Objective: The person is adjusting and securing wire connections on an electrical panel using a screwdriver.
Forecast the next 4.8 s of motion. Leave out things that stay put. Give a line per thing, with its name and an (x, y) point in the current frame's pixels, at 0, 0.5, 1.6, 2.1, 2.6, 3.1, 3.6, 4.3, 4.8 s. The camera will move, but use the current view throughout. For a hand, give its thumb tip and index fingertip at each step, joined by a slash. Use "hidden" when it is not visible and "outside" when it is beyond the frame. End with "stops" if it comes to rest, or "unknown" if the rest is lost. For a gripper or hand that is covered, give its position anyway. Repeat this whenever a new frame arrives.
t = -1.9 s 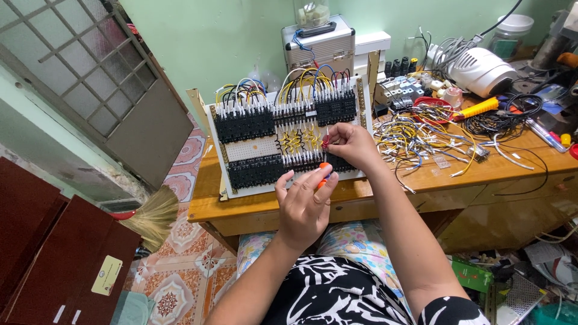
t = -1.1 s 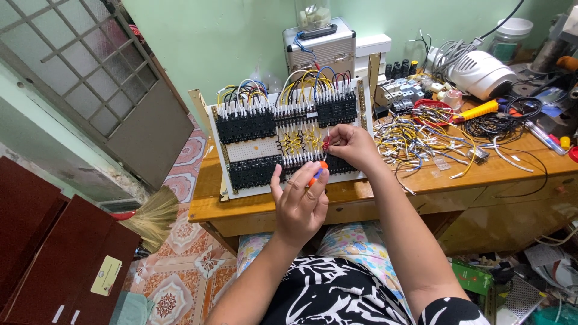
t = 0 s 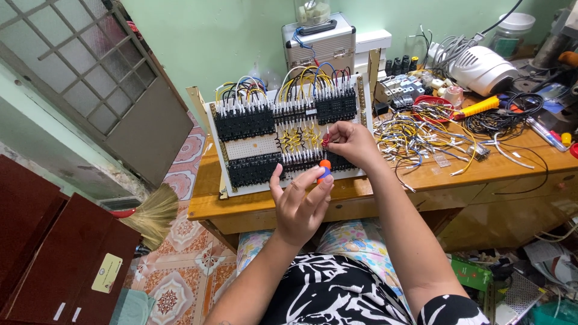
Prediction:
orange and blue screwdriver: (325, 166) (324, 167) (325, 166) (322, 166) (327, 168) (327, 170) (325, 170) (328, 174) (313, 139)
left hand: (329, 187)/(334, 178) (332, 187)/(336, 176) (327, 187)/(339, 179) (331, 184)/(336, 176) (337, 184)/(337, 169) (334, 186)/(344, 178) (335, 186)/(344, 177) (335, 189)/(345, 182) (315, 157)/(316, 147)
right hand: (327, 148)/(326, 138) (327, 148)/(325, 138) (330, 148)/(326, 139) (329, 147)/(326, 138) (328, 148)/(325, 139) (327, 148)/(325, 138) (328, 148)/(325, 139) (325, 141)/(322, 135) (324, 135)/(326, 129)

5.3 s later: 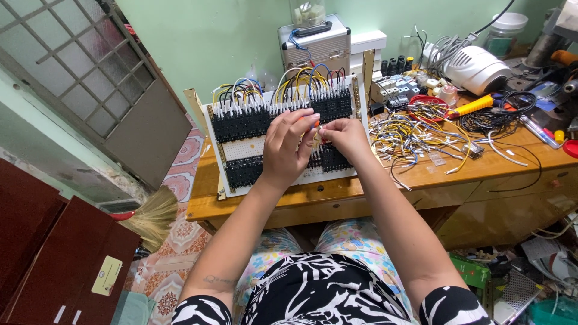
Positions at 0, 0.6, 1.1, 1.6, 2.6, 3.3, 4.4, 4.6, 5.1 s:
orange and blue screwdriver: (312, 132) (330, 134) (317, 122) (312, 125) (303, 131) hidden hidden hidden hidden
left hand: (317, 131)/(318, 116) (333, 143)/(345, 137) (328, 131)/(322, 129) (341, 134)/(336, 104) (315, 124)/(307, 125) (326, 130)/(319, 132) (324, 128)/(323, 114) (321, 131)/(325, 105) (327, 128)/(323, 120)

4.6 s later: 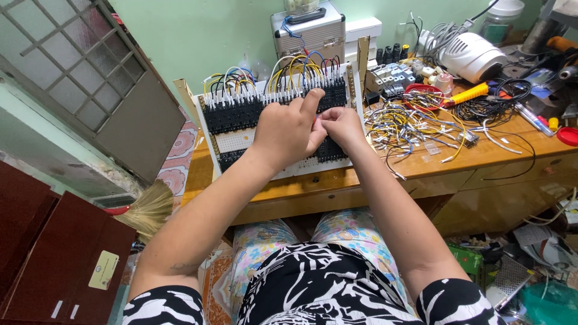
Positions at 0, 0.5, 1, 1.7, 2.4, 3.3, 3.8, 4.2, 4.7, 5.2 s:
orange and blue screwdriver: hidden hidden (303, 124) (292, 133) (291, 133) (288, 135) (286, 136) (279, 137) stops
left hand: (316, 121)/(320, 94) (323, 118)/(319, 109) (302, 125)/(294, 128) (288, 133)/(283, 139) (288, 132)/(283, 139) (283, 134)/(280, 142) (280, 137)/(277, 143) (274, 139)/(271, 147) stops
right hand: (320, 123)/(317, 118) (321, 121)/(319, 123) (315, 123)/(316, 120) (314, 123)/(315, 121) (312, 123)/(315, 120) (314, 124)/(315, 120) (316, 128)/(316, 122) (319, 130)/(323, 127) (320, 129)/(333, 130) (322, 125)/(322, 123)

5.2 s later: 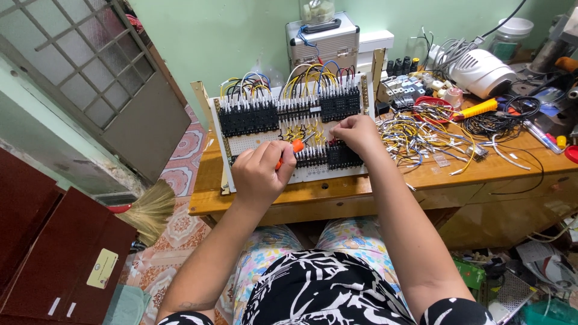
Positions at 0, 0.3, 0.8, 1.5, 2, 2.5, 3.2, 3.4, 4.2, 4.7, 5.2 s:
orange and blue screwdriver: (296, 146) (299, 147) (298, 147) (300, 149) (300, 151) (302, 146) (305, 143) (306, 142) (308, 131) (310, 138) hidden
left hand: (291, 148)/(286, 155) (295, 148)/(288, 156) (293, 149)/(288, 156) (295, 151)/(290, 157) (295, 152)/(289, 159) (297, 148)/(292, 155) (301, 143)/(297, 149) (301, 143)/(297, 149) (311, 134)/(303, 135) (318, 124)/(311, 132) (327, 131)/(338, 116)

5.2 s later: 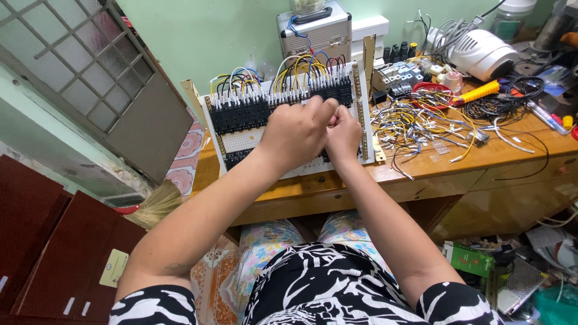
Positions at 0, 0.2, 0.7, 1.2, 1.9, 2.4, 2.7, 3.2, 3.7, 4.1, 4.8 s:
left hand: (319, 124)/(329, 109) (325, 128)/(324, 113) (331, 115)/(331, 98) (328, 111)/(327, 85) (327, 105)/(326, 83) (327, 112)/(325, 100) (320, 116)/(339, 100) (323, 116)/(320, 112) (332, 116)/(333, 107) (321, 115)/(338, 91) (316, 109)/(326, 91)
right hand: (322, 122)/(332, 126) (322, 122)/(329, 126) (324, 120)/(329, 127) (324, 115)/(325, 129) (332, 103)/(325, 125) (322, 118)/(328, 121) (325, 119)/(329, 123) (324, 120)/(331, 125) (322, 118)/(326, 121) stops

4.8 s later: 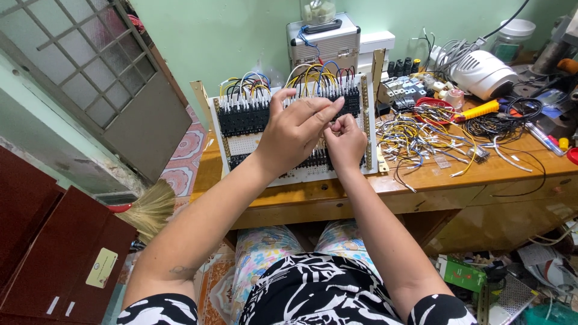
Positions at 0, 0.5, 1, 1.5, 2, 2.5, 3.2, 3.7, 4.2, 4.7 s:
orange and blue screwdriver: hidden hidden hidden hidden hidden (327, 127) (322, 115) (324, 119) (329, 124) hidden
left hand: (330, 120)/(343, 103) (332, 125)/(347, 113) (331, 124)/(349, 108) (329, 127)/(349, 114) (329, 128)/(345, 119) (340, 144)/(343, 129) (331, 125)/(341, 110) (329, 128)/(341, 119) (333, 133)/(346, 124) (331, 130)/(345, 111)

